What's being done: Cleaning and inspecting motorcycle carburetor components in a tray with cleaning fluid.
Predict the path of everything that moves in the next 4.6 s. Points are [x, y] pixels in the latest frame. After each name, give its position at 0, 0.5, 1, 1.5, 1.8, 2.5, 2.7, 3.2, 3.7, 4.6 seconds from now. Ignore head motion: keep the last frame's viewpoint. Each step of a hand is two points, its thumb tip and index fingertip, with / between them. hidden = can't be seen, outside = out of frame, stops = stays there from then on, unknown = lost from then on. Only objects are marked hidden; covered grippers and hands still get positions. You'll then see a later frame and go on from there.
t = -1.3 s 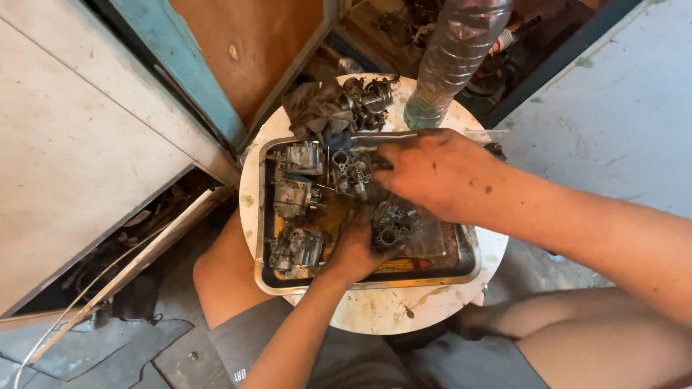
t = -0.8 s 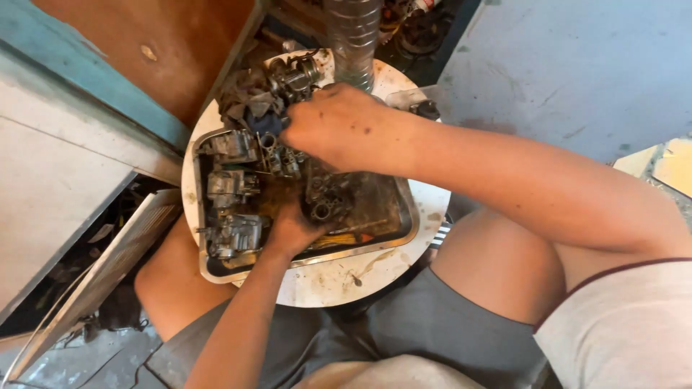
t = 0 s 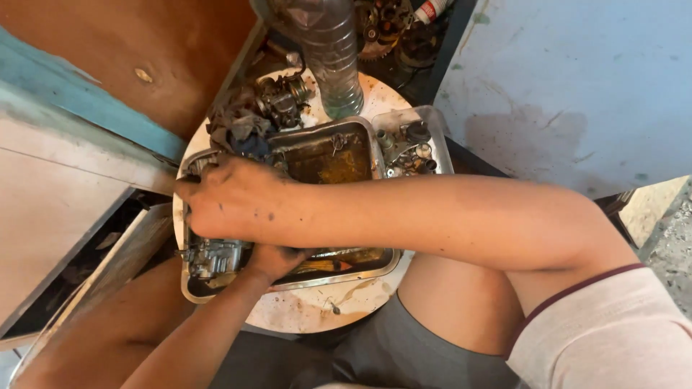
dirty metal carburetor body: [292, 218] [292, 216] [218, 197] [240, 209] [242, 202] [250, 193] [252, 195] [251, 202] [258, 215] [258, 219]
long screwdriver with dark handle: hidden hidden [227, 109] [242, 137] [216, 130] [226, 119] [227, 122] [292, 174] [324, 165] [319, 175]
left hand: [324, 250]/[304, 217] [301, 237]/[293, 192] [215, 198]/[233, 181] [239, 242]/[241, 178] [232, 237]/[244, 170] [238, 220]/[252, 166] [238, 222]/[252, 168] [251, 231]/[252, 175] [243, 240]/[253, 187] [251, 248]/[253, 191]
right hand: [217, 194]/[216, 214] [285, 174]/[244, 166] [229, 116]/[232, 103] [242, 141]/[248, 127] [210, 133]/[219, 128] [217, 124]/[229, 117] [221, 117]/[233, 112] [299, 164]/[313, 146] [335, 163]/[319, 160] [353, 165]/[314, 159]

